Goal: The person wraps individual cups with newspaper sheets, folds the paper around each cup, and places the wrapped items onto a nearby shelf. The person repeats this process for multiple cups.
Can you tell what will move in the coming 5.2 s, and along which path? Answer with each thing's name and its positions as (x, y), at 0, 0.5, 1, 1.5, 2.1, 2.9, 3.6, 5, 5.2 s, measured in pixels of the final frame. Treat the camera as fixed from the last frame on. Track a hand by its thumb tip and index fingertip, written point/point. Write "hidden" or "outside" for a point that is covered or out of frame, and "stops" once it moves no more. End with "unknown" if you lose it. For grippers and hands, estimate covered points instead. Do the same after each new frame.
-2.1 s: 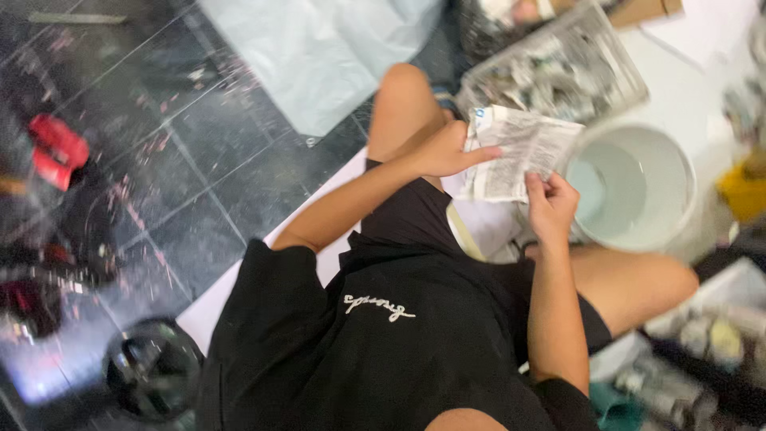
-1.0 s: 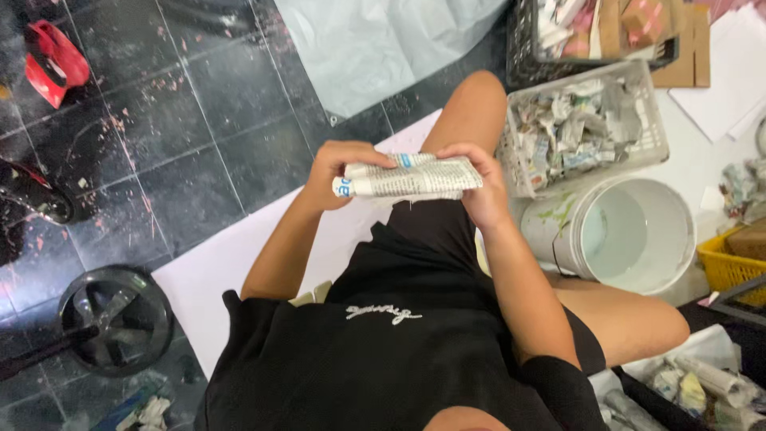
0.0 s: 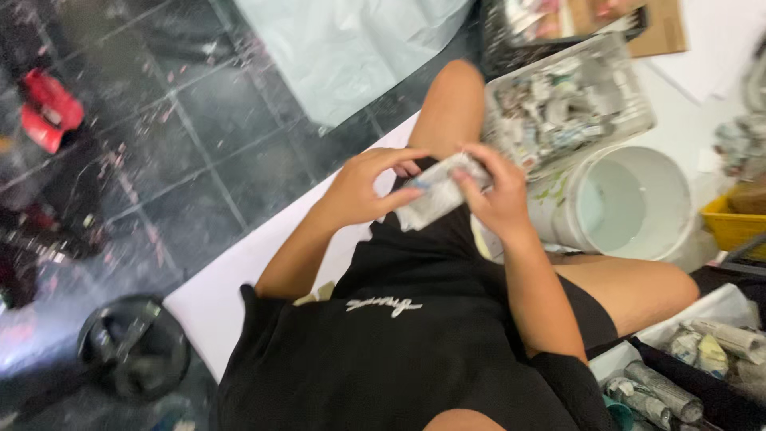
white newspaper sheet with blue print: (438, 192) (444, 217) (440, 178) (439, 176) (441, 210) (447, 185) (509, 191) (589, 149) (589, 149)
left hand: (418, 196)/(424, 153) (437, 213)/(435, 204) (425, 182)/(428, 173) (418, 173)/(422, 158) (426, 170)/(439, 175) (457, 168)/(459, 161) (541, 152)/(574, 165) (580, 193)/(608, 176) (576, 203)/(589, 197)
right hand: (458, 175)/(465, 149) (467, 173)/(470, 170) (437, 208)/(439, 174) (451, 175)/(453, 171) (466, 181)/(458, 182) (476, 172)/(480, 162) (559, 182)/(564, 164) (620, 156)/(663, 146) (630, 176)/(670, 155)

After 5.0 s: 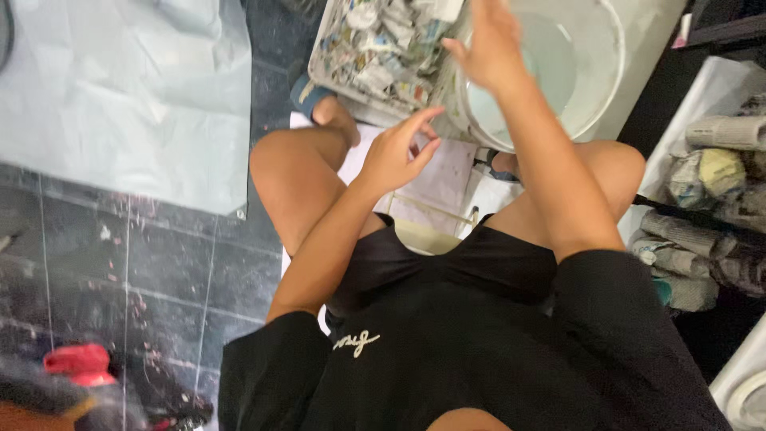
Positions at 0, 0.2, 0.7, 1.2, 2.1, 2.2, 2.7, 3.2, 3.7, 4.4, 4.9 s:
green and yellow newspaper sheet: hidden hidden hidden outside outside outside (623, 199) (462, 173) (375, 207) (419, 208) (481, 223)
left hand: (435, 146)/(439, 108) (445, 150)/(450, 132) (615, 158)/(639, 148) outside unknown
right hand: (446, 41)/outside (460, 78)/(469, 24) (704, 243)/outside outside (746, 283)/outside (741, 275)/outside (622, 214)/(605, 173) (462, 193)/(489, 167) (381, 227)/(384, 191) (455, 209)/(423, 185) (498, 209)/(485, 183)

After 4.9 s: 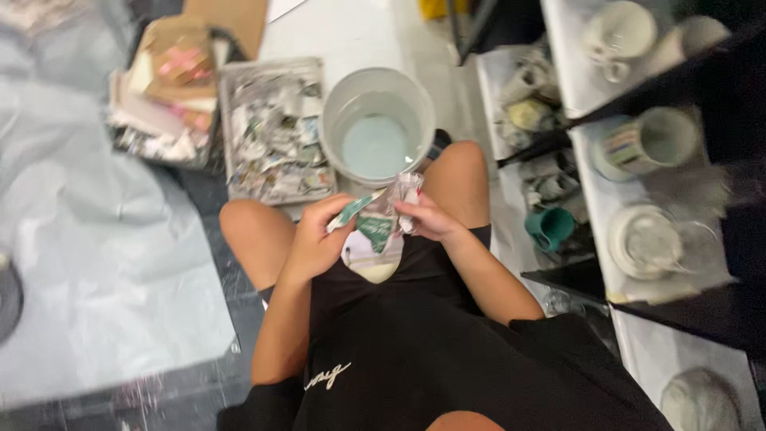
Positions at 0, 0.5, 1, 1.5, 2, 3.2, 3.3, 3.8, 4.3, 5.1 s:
green and yellow newspaper sheet: (378, 218) (394, 207) (466, 197) (502, 192) (505, 186) (366, 226) (357, 232) (327, 224) (322, 225) (339, 204)
small clear glass cup: (408, 198) (449, 220) (590, 113) (673, 38) (651, 48) hidden hidden hidden hidden hidden
left hand: (352, 220)/(359, 210) (352, 194)/(361, 181) (409, 185)/(417, 168) (469, 191)/(476, 190) (480, 189)/(487, 190) (352, 192)/(359, 173) (334, 199)/(338, 176) (301, 222)/(300, 213) (292, 213)/(294, 211) (347, 246)/(347, 238)
right hand: (398, 206)/(384, 195) (448, 208)/(436, 188) (573, 118)/(602, 94) (662, 37)/(713, 10) (645, 38)/(697, 12) (376, 221)/(375, 206) (374, 220)/(374, 217) (339, 206)/(339, 207) (339, 224)/(340, 218) (343, 177)/(341, 177)

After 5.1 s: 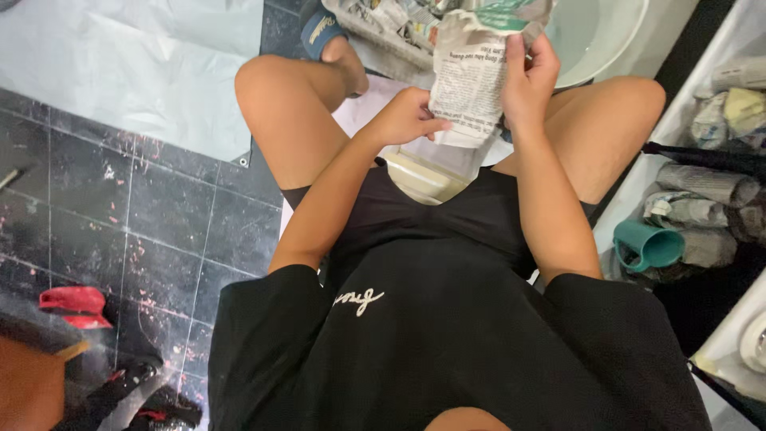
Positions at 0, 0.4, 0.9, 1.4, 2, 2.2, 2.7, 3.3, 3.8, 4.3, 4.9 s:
green and yellow newspaper sheet: (476, 69) (465, 61) (449, 69) (442, 114) (444, 79) (440, 70) (439, 67) (433, 88) (443, 102) (461, 102) (509, 76)
left hand: (449, 127)/(451, 117) (433, 81)/(443, 67) (430, 77)/(433, 68) (423, 90)/(418, 90) (397, 56)/(402, 25) (417, 64)/(419, 51) (415, 73)/(416, 60) (410, 94)/(419, 88) (437, 86)/(438, 82) (452, 104)/(450, 102) (492, 75)/(497, 71)
right hand: (513, 36)/(506, 32) (490, 49)/(486, 51) (473, 58)/(473, 49) (474, 88)/(462, 82) (458, 80)/(464, 62) (456, 68)/(463, 44) (459, 72)/(463, 69) (472, 69)/(467, 46) (472, 65)/(465, 57) (484, 57)/(476, 51) (510, 86)/(510, 78)

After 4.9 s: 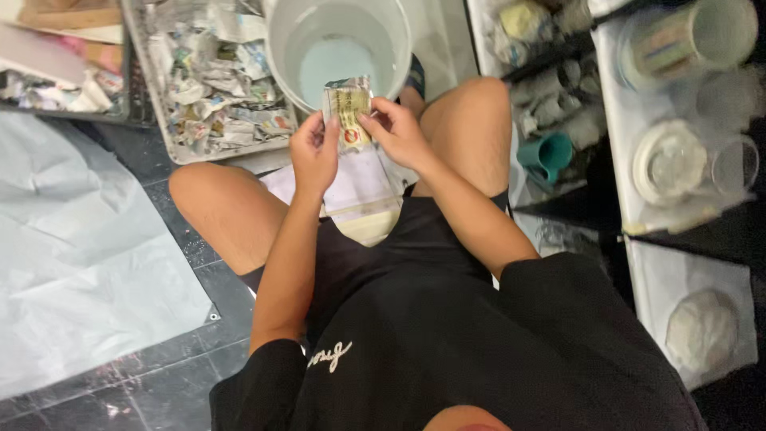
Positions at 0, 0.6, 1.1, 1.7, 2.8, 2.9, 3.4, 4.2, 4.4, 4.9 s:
green and yellow newspaper sheet: (348, 115) (355, 130) (348, 115) (355, 115) (343, 132) (326, 68) (226, 45) stops
left hand: (338, 121)/(340, 117) (327, 129)/(337, 123) (322, 121)/(315, 97) (330, 129)/(341, 123) (336, 154)/(329, 135) (333, 161)/(320, 134) (348, 175)/(349, 162) (401, 123)/(414, 81) (400, 128)/(414, 89) (372, 115)/(377, 75)
right hand: (360, 119)/(357, 113) (370, 114)/(366, 107) (353, 117)/(360, 92) (372, 106)/(360, 104) (351, 106)/(337, 107) (360, 50)/(349, 55) (312, 87)/(301, 66) outside outside outside

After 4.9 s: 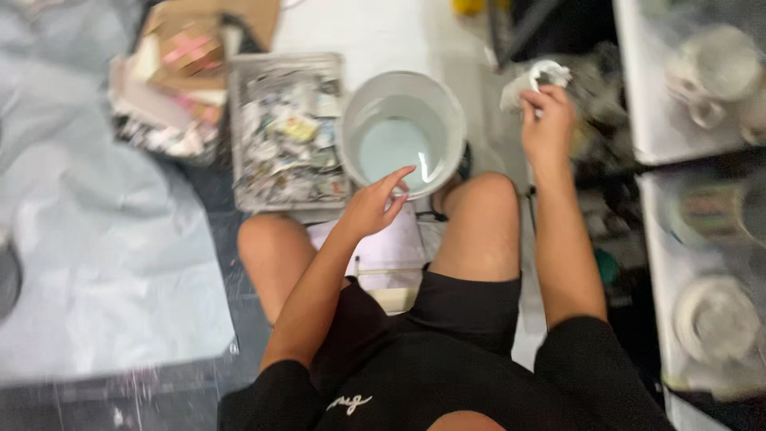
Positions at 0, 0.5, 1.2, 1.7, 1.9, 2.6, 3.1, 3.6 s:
black and white newspaper sheet: (535, 84) (357, 207) (313, 200) (336, 192) (344, 192) (348, 192) (344, 208) (335, 214)
left hand: (404, 200)/(413, 169) (339, 185)/(369, 176) (315, 192)/(322, 181) (313, 194)/(335, 177) (325, 196)/(337, 175) (323, 192)/(333, 182) (322, 196)/(331, 182) (305, 208)/(313, 187)
right hand: (524, 100)/(523, 93) (380, 200)/(371, 197) (344, 229)/(338, 181) (351, 213)/(347, 178) (351, 219)/(351, 174) (369, 183)/(359, 173) (371, 176)/(353, 182) (374, 179)/(359, 183)

